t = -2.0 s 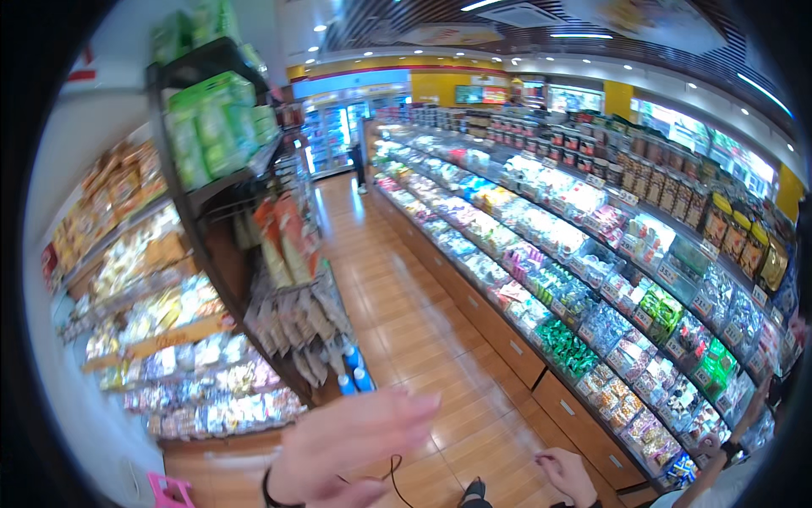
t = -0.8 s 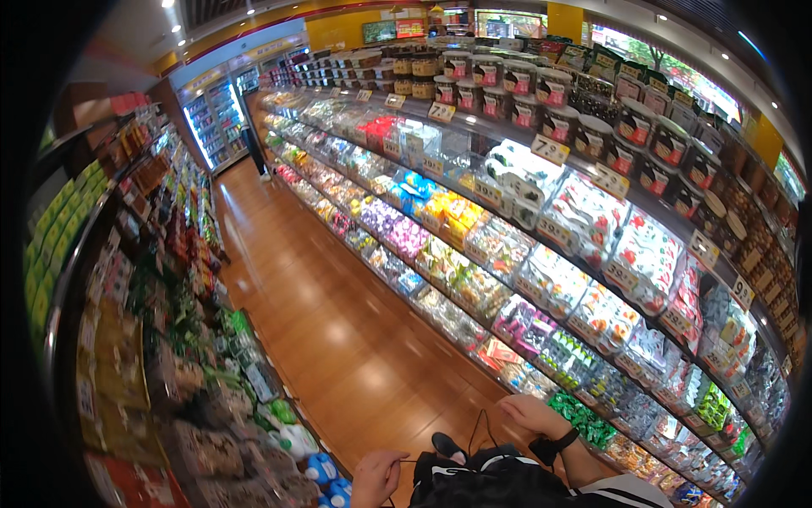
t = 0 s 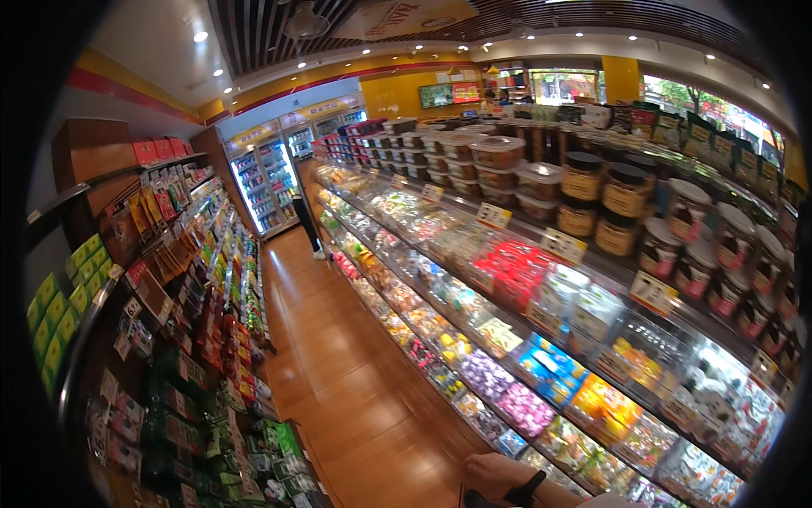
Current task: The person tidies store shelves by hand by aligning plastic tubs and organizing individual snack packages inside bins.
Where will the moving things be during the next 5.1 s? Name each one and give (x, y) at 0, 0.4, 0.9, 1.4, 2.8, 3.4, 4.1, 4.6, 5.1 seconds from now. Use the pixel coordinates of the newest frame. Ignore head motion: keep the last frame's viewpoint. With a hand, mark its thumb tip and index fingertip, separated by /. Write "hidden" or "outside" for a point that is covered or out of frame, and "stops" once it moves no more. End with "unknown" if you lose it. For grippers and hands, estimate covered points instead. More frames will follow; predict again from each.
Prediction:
left hand: outside (322, 495)/(325, 488) (269, 366)/(273, 361) (284, 331)/(288, 328) (291, 238)/(294, 238) (302, 217)/(305, 219) (332, 203)/(334, 204) (329, 202)/(332, 203) (336, 202)/(338, 202)
right hand: (470, 470)/(465, 464) (384, 391)/(384, 390) (362, 334)/(365, 334) (369, 296)/(371, 298) (375, 195)/(377, 194) (366, 181)/(368, 177) (373, 182)/(378, 180) (374, 180)/(376, 178) (350, 200)/(354, 202)

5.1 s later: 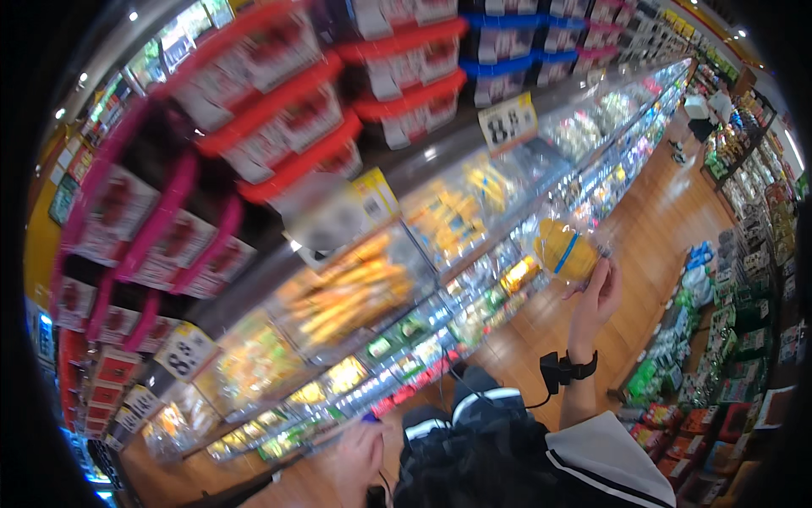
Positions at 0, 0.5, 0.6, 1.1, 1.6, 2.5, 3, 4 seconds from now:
clear dried mango packet with blue stripe: (566, 251) (602, 282) (599, 264) (486, 190) hidden hidden hidden hidden
left hand: (379, 432)/(385, 424) (481, 392)/(494, 379) (488, 387)/(501, 373) (482, 393)/(490, 379) (486, 406)/(486, 391) (422, 460)/(421, 450) (383, 488)/(381, 481) (378, 494)/(377, 485)
right hand: (602, 256)/(594, 249) (621, 284)/(623, 272) (614, 278)/(623, 260) (513, 202)/(497, 182) (439, 212)/(426, 202) (296, 442)/(256, 437) (251, 366)/(238, 337) (238, 335)/(244, 316)

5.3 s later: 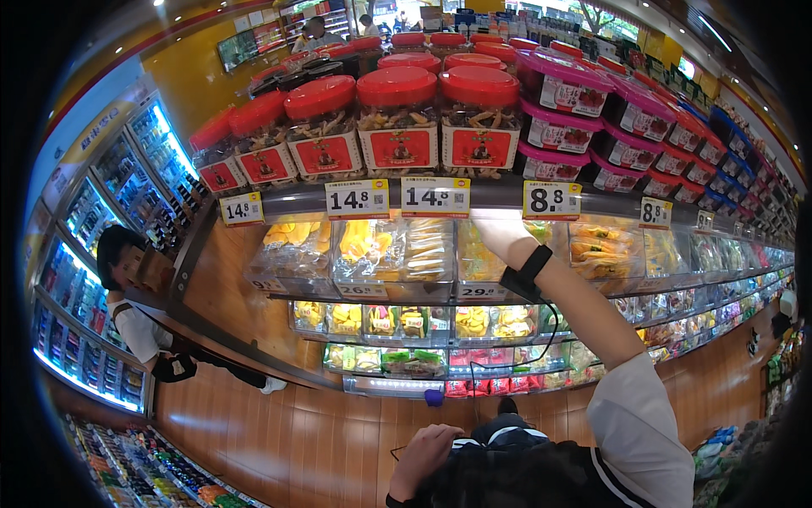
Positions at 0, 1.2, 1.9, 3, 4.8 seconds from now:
left hand: (452, 436)/(460, 429) (446, 345)/(450, 326) (445, 347)/(450, 334) (452, 358)/(457, 341) (446, 348)/(447, 333)
right hand: (481, 218)/(473, 210) (496, 335)/(493, 332) (541, 336)/(542, 327) (537, 340)/(542, 336) (529, 334)/(530, 331)

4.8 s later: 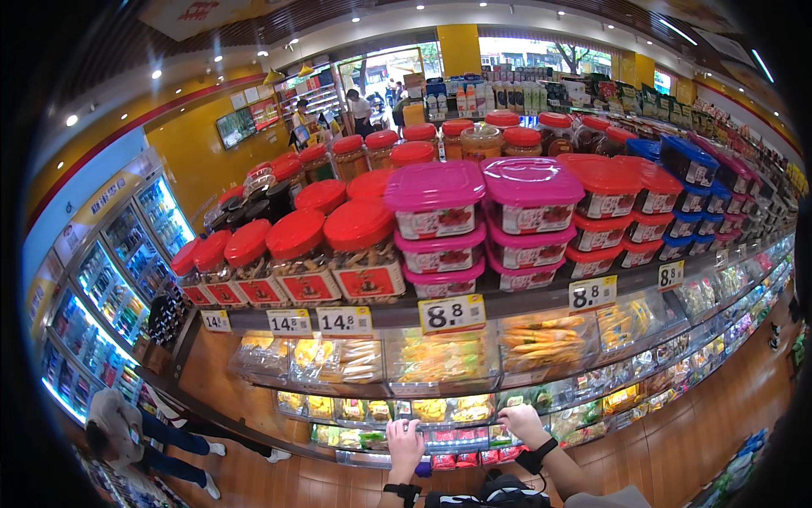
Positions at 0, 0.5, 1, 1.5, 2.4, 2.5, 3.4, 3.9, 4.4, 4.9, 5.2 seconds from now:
plastic tub with pink lid: (435, 199) (435, 199) (435, 199) (446, 198) (451, 186) (448, 181) (439, 193) (427, 193) stops
plastic tub with pink lid: (532, 196) (532, 196) (532, 196) (532, 196) (523, 189) (526, 181) (515, 187) (525, 185) (525, 187) (519, 186) (518, 185)
left hand: (418, 431)/(418, 418) (445, 452)/(445, 444) (436, 392)/(492, 357) (482, 210)/(465, 155) (475, 221)/(482, 154) (478, 214)/(475, 152) (496, 216)/(479, 151) (530, 249)/(549, 163) (534, 247)/(548, 167) (528, 272)/(559, 184) (524, 266)/(559, 180)
right hand: (500, 415)/(502, 412) (514, 436)/(513, 431) (586, 426)/(559, 416) (546, 221)/(535, 149) (512, 219)/(506, 145) (525, 202)/(514, 126) (570, 173)/(554, 146) (555, 159)/(553, 158) (556, 160)/(554, 158) (572, 160)/(561, 148) (582, 168)/(565, 146)

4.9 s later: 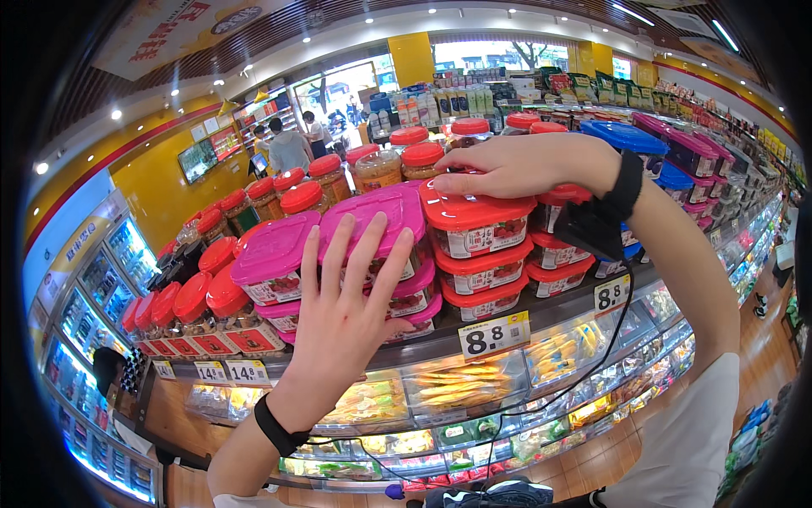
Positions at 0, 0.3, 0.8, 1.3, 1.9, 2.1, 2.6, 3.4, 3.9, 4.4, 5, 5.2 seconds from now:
plastic tub with pink lid: (275, 262) (275, 262) (275, 262) (272, 264) (280, 269) (283, 270) (285, 282) stops
plastic tub with pink lid: (374, 234) (375, 233) (368, 238) (368, 239) (371, 245) (376, 245) (380, 248) stops
plastic tub with red lid: (478, 216) (477, 218) (470, 223) (471, 235) (472, 252) (472, 252) hidden hidden hidden hidden hidden hidden
left hand: (402, 326)/(406, 230) (399, 319)/(408, 224) (372, 339)/(357, 251) (387, 333)/(358, 259) (320, 327)/(273, 258) (324, 323)/(275, 260) (314, 338)/(275, 278) (151, 349)/(131, 328) (145, 315)/(141, 305) (152, 315)/(145, 306) (149, 346)/(142, 329) (186, 416)/(178, 401)
right hand: (440, 190)/(448, 170) (449, 200)/(447, 168) (433, 206)/(430, 170) (396, 284)/(374, 184) (402, 295)/(369, 192) (408, 295)/(369, 190) (407, 304)/(370, 198) (231, 315)/(236, 295) (197, 334)/(203, 280) (180, 334)/(192, 279) (188, 330)/(192, 279) (189, 329)/(188, 282)

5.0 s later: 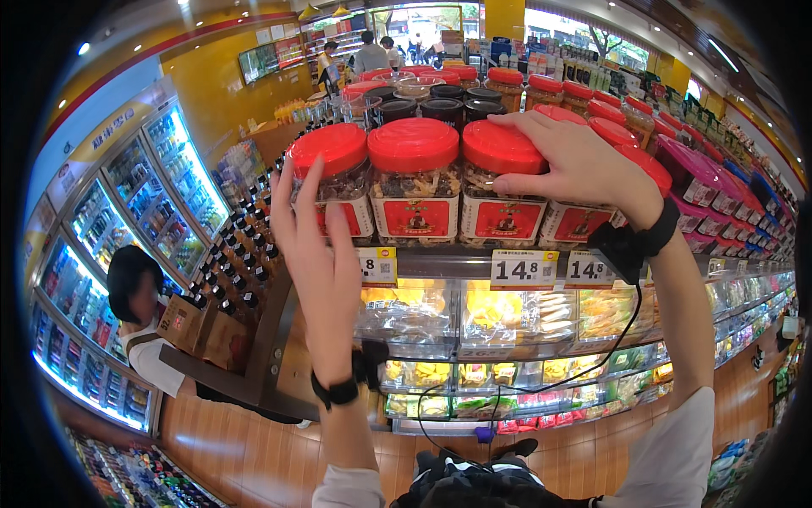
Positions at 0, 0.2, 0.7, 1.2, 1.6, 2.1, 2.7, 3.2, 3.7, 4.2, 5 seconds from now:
left hand: (342, 206)/(332, 169) (374, 347)/(365, 321) (400, 398)/(376, 375) (435, 376)/(414, 361) (436, 373)/(415, 367) (427, 383)/(405, 372) (442, 391)/(438, 372) (451, 372)/(449, 352) (434, 382)/(427, 355) (438, 368)/(424, 347) (551, 386)/(561, 372)
right hand: (503, 185)/(502, 116) (500, 184)/(496, 117) (510, 183)/(502, 120) (544, 201)/(547, 130) (589, 411)/(583, 406) (598, 426)/(593, 419) (590, 394)/(588, 391) (599, 389)/(597, 388) (592, 390)/(590, 388) (592, 391)/(591, 388) (583, 385)/(584, 381)

